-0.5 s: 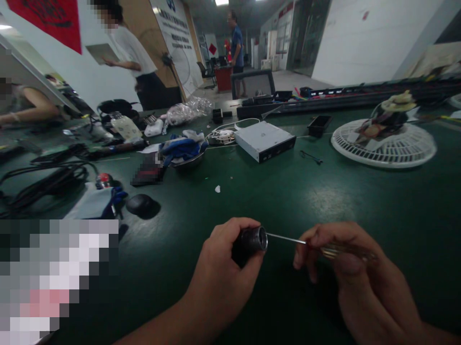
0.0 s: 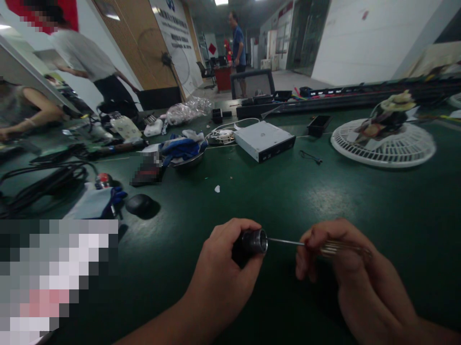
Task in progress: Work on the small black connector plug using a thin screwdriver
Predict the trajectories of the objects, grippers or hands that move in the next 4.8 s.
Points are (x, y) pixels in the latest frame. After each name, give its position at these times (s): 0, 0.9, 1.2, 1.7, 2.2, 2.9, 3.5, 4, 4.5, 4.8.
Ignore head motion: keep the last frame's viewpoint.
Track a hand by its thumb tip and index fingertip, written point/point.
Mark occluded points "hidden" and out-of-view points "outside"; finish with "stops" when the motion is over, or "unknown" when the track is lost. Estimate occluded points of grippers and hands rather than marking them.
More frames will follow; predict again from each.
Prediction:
black cylindrical connector shell: (251, 243) (252, 244) (254, 246) (253, 246) (254, 245) (255, 246) (255, 247) (257, 248) (261, 254) (266, 261)
thin amber-handled screwdriver: (320, 247) (316, 251) (321, 253) (315, 255) (321, 258) (309, 222) (308, 236) (305, 239) (311, 241) (311, 235)
left hand: (255, 249)/(261, 234) (253, 250)/(263, 235) (253, 253)/(265, 238) (252, 253)/(265, 239) (254, 252)/(265, 235) (254, 253)/(265, 237) (253, 254)/(266, 241) (254, 255)/(267, 239) (261, 261)/(274, 249) (266, 268)/(282, 255)
right hand: (337, 246)/(309, 251) (327, 257)/(304, 257) (338, 254)/(310, 260) (324, 261)/(302, 262) (334, 266)/(309, 262) (303, 231)/(292, 227) (292, 249)/(295, 249) (292, 256)/(300, 257) (287, 261)/(308, 263) (286, 259)/(302, 252)

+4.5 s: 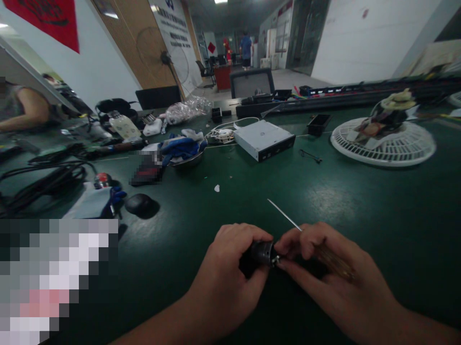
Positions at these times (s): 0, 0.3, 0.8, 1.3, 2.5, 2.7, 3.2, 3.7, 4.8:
black cylindrical connector shell: (261, 254) (266, 261) (269, 274) (273, 284) (275, 282) (251, 246) (249, 241) stops
thin amber-handled screwdriver: (311, 241) (311, 235) (304, 237) (304, 241) (304, 236) (313, 221) (319, 247) (320, 251) (321, 247)
left hand: (261, 261)/(274, 249) (265, 268)/(282, 255) (269, 271)/(289, 272) (275, 286)/(298, 278) (272, 282)/(293, 272) (252, 252)/(263, 237) (254, 247)/(258, 231) stops
right hand: (287, 261)/(307, 264) (285, 259)/(302, 252) (285, 269)/(296, 257) (291, 282)/(298, 269) (293, 263)/(297, 259) (318, 231)/(299, 229) (324, 246)/(297, 253) (333, 250)/(303, 261) (328, 243)/(305, 259)

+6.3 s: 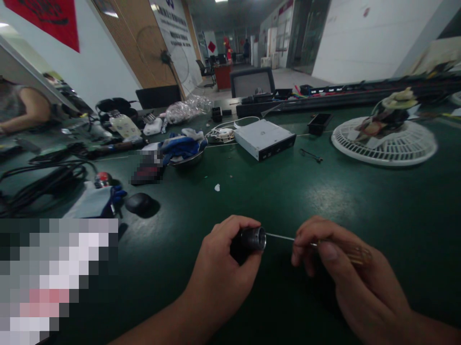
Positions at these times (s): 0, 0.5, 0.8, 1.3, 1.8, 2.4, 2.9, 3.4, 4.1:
black cylindrical connector shell: (249, 241) (250, 242) (250, 239) (248, 239) (250, 241) (255, 250) (256, 255) (256, 258) (256, 264)
thin amber-handled screwdriver: (318, 245) (318, 247) (315, 247) (311, 245) (315, 247) (319, 251) (312, 253) (312, 256) (321, 287)
left hand: (254, 249)/(261, 231) (255, 248)/(262, 233) (255, 248)/(262, 231) (253, 246)/(259, 230) (252, 249)/(261, 231) (262, 259)/(271, 238) (263, 261)/(274, 249) (264, 263)/(275, 254) (263, 265)/(276, 257)
right hand: (321, 244)/(301, 255) (319, 244)/(300, 258) (315, 244)/(298, 258) (309, 244)/(291, 253) (315, 248)/(296, 255) (322, 253)/(299, 265) (309, 257)/(292, 270) (306, 260)/(294, 273) (305, 282)/(301, 301)

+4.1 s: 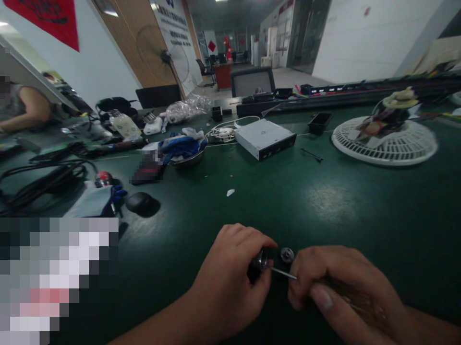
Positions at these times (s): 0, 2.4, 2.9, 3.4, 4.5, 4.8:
black cylindrical connector shell: (257, 265) hidden hidden hidden hidden (263, 243)
thin amber-handled screwdriver: (324, 287) hidden (304, 313) (304, 314) (310, 232) (321, 227)
left hand: (265, 265)/(278, 257) (268, 266)/(282, 267) (274, 268)/(284, 273) (276, 278)/(286, 274) (243, 256)/(276, 236) (254, 248)/(272, 224)

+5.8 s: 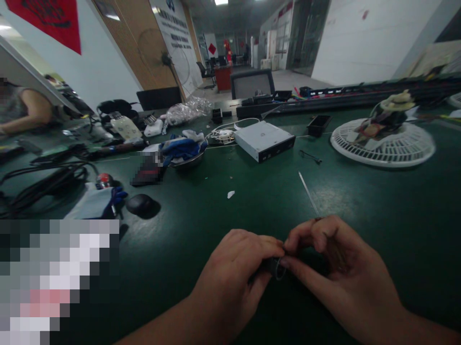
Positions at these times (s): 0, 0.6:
black cylindrical connector shell: (273, 267) outside
thin amber-handled screwdriver: (323, 228) (340, 267)
left hand: (269, 266)/(287, 260) outside
right hand: (288, 257)/(319, 255) outside/(347, 308)

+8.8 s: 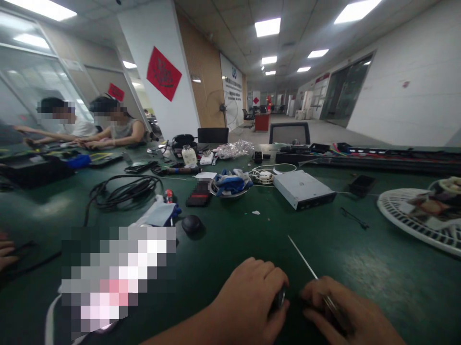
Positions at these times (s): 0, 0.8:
left hand: (284, 311)/(288, 297) outside

